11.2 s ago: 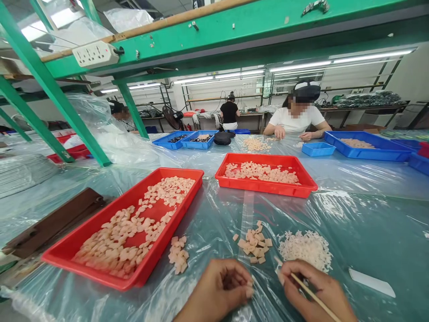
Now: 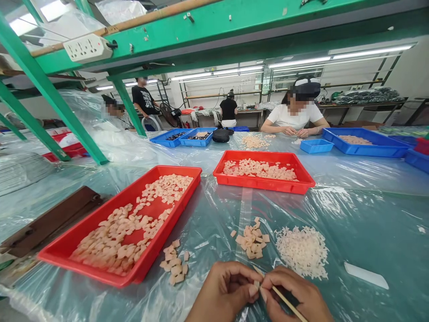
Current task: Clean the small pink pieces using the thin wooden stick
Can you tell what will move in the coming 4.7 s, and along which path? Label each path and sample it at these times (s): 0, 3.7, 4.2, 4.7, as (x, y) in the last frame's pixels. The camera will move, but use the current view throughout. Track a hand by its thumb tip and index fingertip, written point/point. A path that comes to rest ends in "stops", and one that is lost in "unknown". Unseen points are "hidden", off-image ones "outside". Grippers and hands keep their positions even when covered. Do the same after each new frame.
thin wooden stick: (283, 298) hidden hidden (315, 241)
small pink piece: (257, 285) hidden hidden (249, 298)

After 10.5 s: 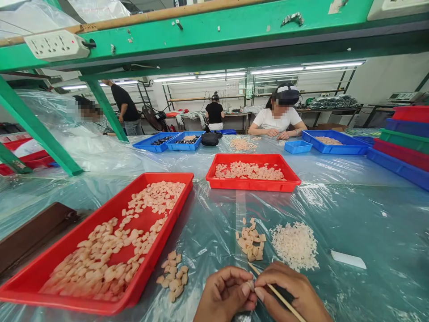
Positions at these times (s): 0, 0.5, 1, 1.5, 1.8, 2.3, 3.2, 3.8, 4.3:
thin wooden stick: (278, 294) (280, 298) (327, 283) (287, 254) (281, 261) (298, 261) (307, 268) (324, 251) (325, 251)
right hand: (260, 286)/(254, 293) (270, 295)/(258, 301) (301, 244)/(297, 243) (267, 275)/(272, 302) (260, 278)/(265, 301) (265, 279)/(269, 307) (264, 282)/(267, 308) (281, 266)/(275, 285) (282, 265)/(276, 284)

